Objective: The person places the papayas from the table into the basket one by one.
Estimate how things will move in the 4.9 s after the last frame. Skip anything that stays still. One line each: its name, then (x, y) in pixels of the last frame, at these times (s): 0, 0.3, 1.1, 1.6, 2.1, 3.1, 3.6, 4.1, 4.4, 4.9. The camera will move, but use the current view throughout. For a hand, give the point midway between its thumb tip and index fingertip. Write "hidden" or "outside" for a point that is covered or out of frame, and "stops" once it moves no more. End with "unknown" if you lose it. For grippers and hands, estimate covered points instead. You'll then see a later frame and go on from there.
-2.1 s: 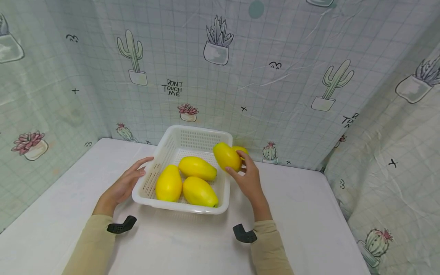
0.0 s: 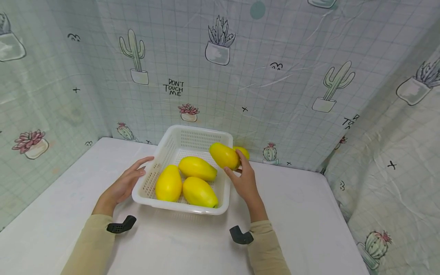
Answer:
yellow papaya: (224, 156) (225, 155) (226, 154) (225, 154) (223, 154) (212, 154) stops
right hand: (229, 159) (229, 159) (228, 158) (230, 157) (228, 157) (224, 159) (227, 159) (233, 159) (236, 160) (242, 161)

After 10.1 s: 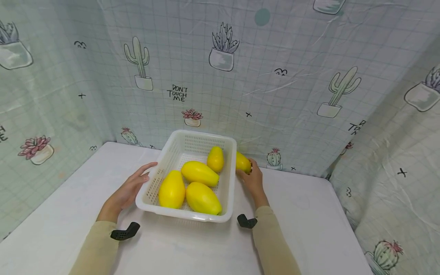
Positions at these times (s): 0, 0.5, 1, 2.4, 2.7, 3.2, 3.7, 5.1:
yellow papaya: (242, 163) (246, 162) (248, 162) (246, 155) (242, 154) (233, 155) (229, 158) (215, 178)
right hand: (242, 164) (248, 164) (251, 165) (249, 158) (246, 159) (237, 159) (233, 161) (232, 163)

